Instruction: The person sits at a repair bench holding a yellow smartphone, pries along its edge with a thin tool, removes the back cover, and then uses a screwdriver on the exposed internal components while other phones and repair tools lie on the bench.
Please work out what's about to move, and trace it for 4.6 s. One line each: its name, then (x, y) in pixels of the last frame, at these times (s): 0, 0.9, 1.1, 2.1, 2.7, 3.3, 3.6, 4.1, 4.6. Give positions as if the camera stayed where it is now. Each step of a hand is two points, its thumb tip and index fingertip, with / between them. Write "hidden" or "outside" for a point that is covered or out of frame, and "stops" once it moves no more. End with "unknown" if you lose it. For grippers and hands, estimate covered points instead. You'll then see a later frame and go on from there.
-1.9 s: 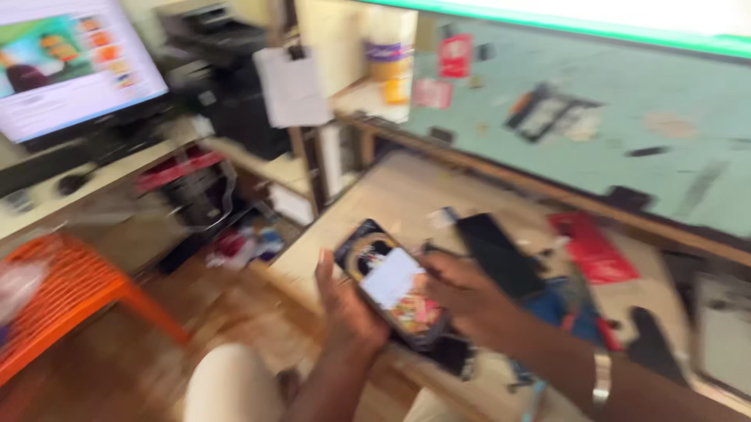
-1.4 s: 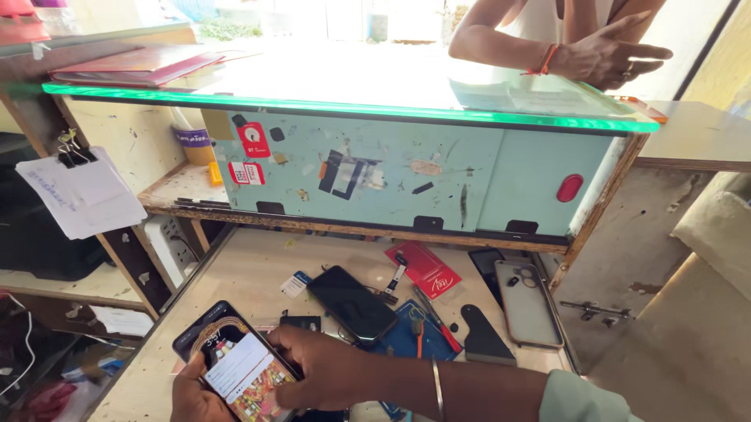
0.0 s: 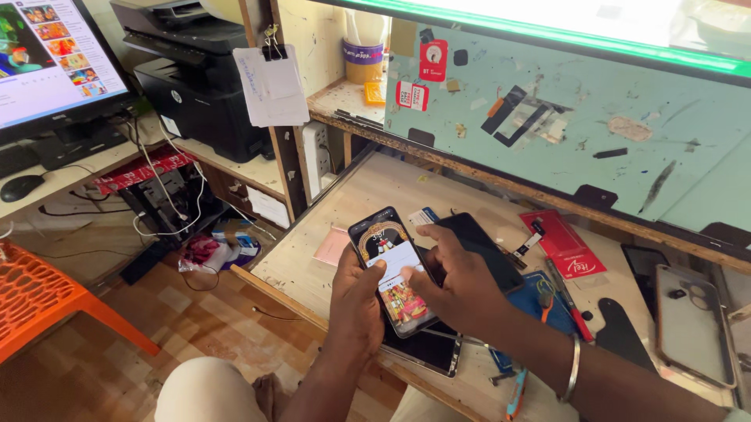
yellow smartphone: (395, 272) (430, 291) (444, 294) (463, 360) (482, 337) (505, 381) (519, 383) (515, 374) (527, 386)
left hand: (380, 263)/(376, 235) (448, 302)/(410, 257) (468, 313)/(425, 262) (361, 315)/(444, 286) (416, 300)/(450, 283) (482, 310)/(539, 334) (503, 319)/(548, 341) (505, 304)/(554, 357) (520, 316)/(562, 378)
right hand: (406, 276)/(418, 229) (455, 331)/(456, 284) (476, 333)/(475, 283) (499, 386)/(487, 326) (524, 364)/(524, 306) (542, 381)/(551, 301) (548, 383)/(562, 298) (541, 388)/(553, 293) (548, 380)/(571, 314)

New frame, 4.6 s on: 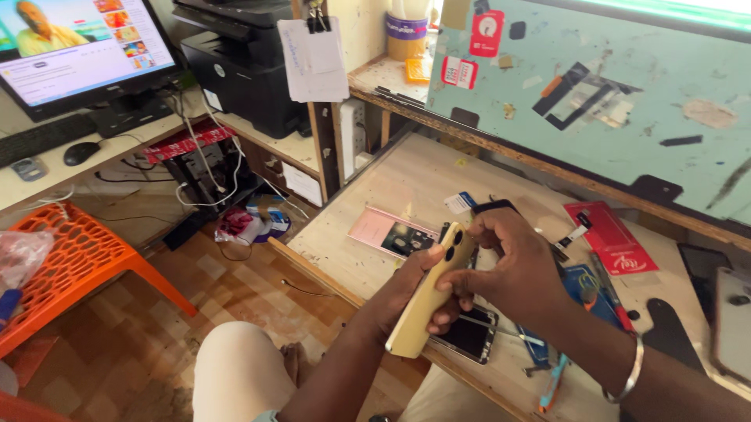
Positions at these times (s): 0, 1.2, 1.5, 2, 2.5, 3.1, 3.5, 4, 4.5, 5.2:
yellow smartphone: (431, 291) (389, 266) (423, 292) (423, 295) (426, 290) (435, 281) (428, 290) hidden hidden hidden
thin metal pry tool: (475, 321) (508, 201) (571, 235) (554, 242) (557, 244) (548, 236) (557, 245) (505, 264) (538, 257) (502, 287)
left hand: (433, 242)/(460, 288) (353, 228)/(407, 217) (407, 234)/(467, 247) (411, 239)/(472, 261) (411, 230)/(469, 251) (416, 228)/(465, 248) (416, 239)/(467, 277) (588, 381)/(574, 359) outside outside
right hand: (443, 285)/(471, 241) (512, 260)/(521, 258) (493, 236)/(498, 231) (484, 243)/(486, 235) (483, 240)/(488, 231) (485, 237)/(492, 228) (481, 241)/(483, 230) (449, 265)/(460, 259) (465, 261)/(469, 251) (498, 293)/(536, 297)

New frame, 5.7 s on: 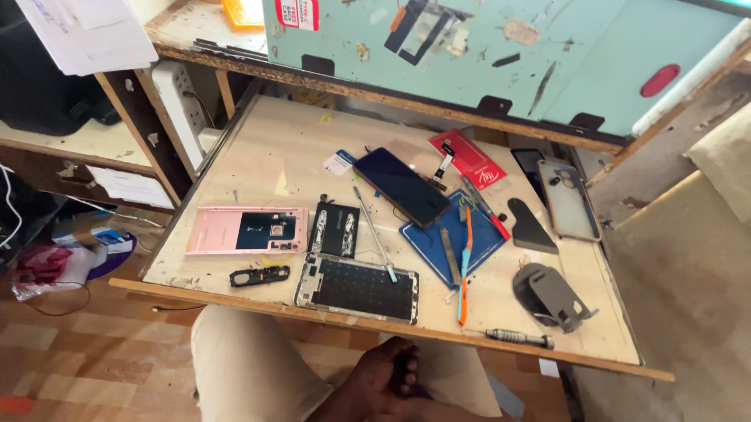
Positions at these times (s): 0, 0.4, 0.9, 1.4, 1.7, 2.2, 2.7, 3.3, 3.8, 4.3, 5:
yellow smartphone: hidden hidden (316, 298) (303, 258) (302, 260) (301, 264) (291, 257) (298, 248) (302, 248) (299, 250) (322, 240)
black printed plastic sheet with white back: (528, 168) (528, 168) (528, 168) (528, 168) (528, 168) (528, 168) (529, 186) (537, 183) (568, 160) (548, 198) (486, 149)
clear phone case with dark rim: (568, 199) (568, 199) (568, 199) (568, 199) (557, 185) (562, 227) stops
left hand: (418, 331)/(424, 345) (397, 390)/(406, 391) (332, 323)/(345, 274) (320, 274)/(328, 242) (320, 276)/(327, 243) (315, 276)/(321, 249) (306, 266)/(311, 241) (310, 255)/(317, 231) (316, 255)/(323, 232) (314, 258)/(318, 232) (321, 239)/(335, 223)
right hand: outside (400, 402)/(396, 377) (550, 289)/(573, 271) (555, 250)/(574, 242) (543, 232)/(553, 202) (558, 221)/(567, 204) (510, 214)/(544, 206) (504, 210)/(536, 196) (553, 203)/(560, 182) (530, 239)/(542, 211) (470, 179)/(455, 151)

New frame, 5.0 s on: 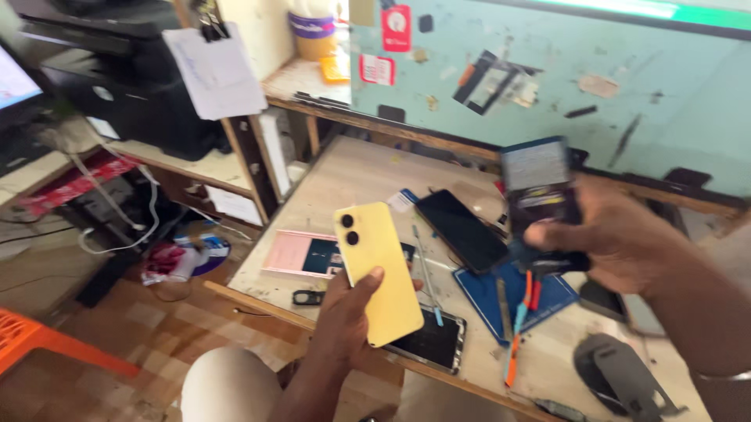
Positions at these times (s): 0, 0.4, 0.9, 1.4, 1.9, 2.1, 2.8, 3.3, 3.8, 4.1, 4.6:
yellow smartphone: (379, 272) (373, 270) (359, 267) (368, 265) (374, 259) (344, 246) (365, 264) (365, 264) (367, 264) (372, 266) (374, 264)
black printed plastic sheet with white back: (543, 205) (455, 188) (536, 136) (577, 406) (502, 204) (382, 303) (411, 207) (411, 218) (406, 257) (415, 226) (411, 229)
left hand: (378, 272)/(394, 257) (373, 270)/(385, 253) (363, 270)/(371, 261) (373, 269)/(380, 257) (380, 261)/(382, 243) (376, 267)/(381, 247) (374, 260)/(376, 248) (375, 259)/(378, 250) (378, 258)/(382, 250) (384, 260)/(390, 255) (388, 263)/(392, 260)
right hand: (536, 230)/(524, 200) (432, 229)/(430, 205) (488, 202)/(468, 179) (601, 409)/(562, 356) (469, 259)/(473, 249) (406, 259)/(406, 242) (406, 259)/(410, 243) (406, 258)/(411, 242) (407, 261)/(410, 245) stops

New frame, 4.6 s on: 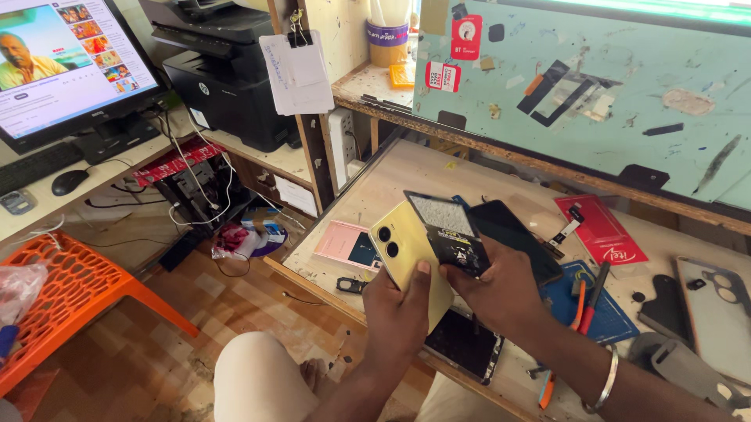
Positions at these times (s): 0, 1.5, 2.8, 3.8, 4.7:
yellow smartphone: (411, 265) (407, 255) (403, 276) (425, 281) (431, 293)
black printed plastic sheet with white back: (449, 233) (476, 246) (447, 328) (461, 235) (469, 199)
left hand: (424, 265)/(429, 264) (418, 265)/(413, 246) (427, 288)/(438, 280) (442, 285)/(446, 272) (432, 280)/(440, 273)
right hand: (445, 270)/(452, 251) (454, 260)/(463, 231) (449, 290)/(453, 244) (458, 265)/(471, 259) (457, 262)/(459, 261)

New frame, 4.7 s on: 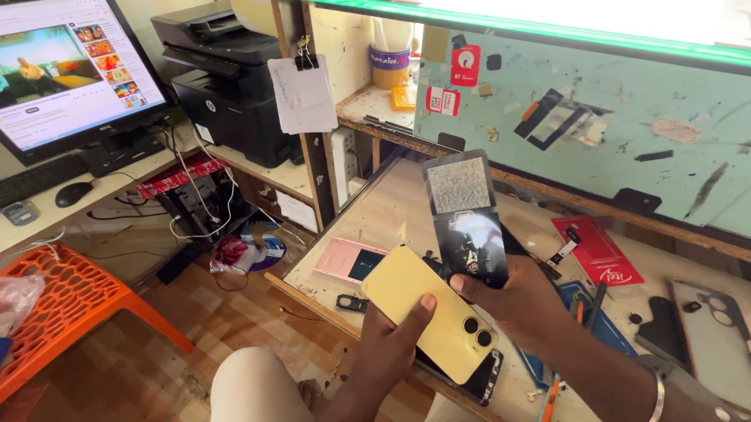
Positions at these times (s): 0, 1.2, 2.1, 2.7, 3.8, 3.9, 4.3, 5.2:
yellow smartphone: (429, 313) (445, 313) (435, 321) (436, 323) (441, 318) (440, 318) (434, 319) (421, 311)
black printed plastic sheet with white back: (467, 219) (476, 214) (492, 232) (493, 232) (481, 221) (479, 221) (468, 224) (467, 246)
left hand: (431, 299)/(439, 292) (445, 298)/(449, 280) (436, 303)/(440, 288) (441, 307)/(441, 288) (445, 303)/(446, 283) (444, 304)/(444, 284) (438, 303)/(436, 281) (421, 289)/(425, 279)
right hand: (456, 282)/(458, 281) (469, 278)/(470, 273) (462, 295)/(469, 286) (459, 297)/(467, 287) (462, 285)/(469, 279) (461, 287)/(468, 279) (460, 286)/(465, 285) (469, 319)/(479, 316)

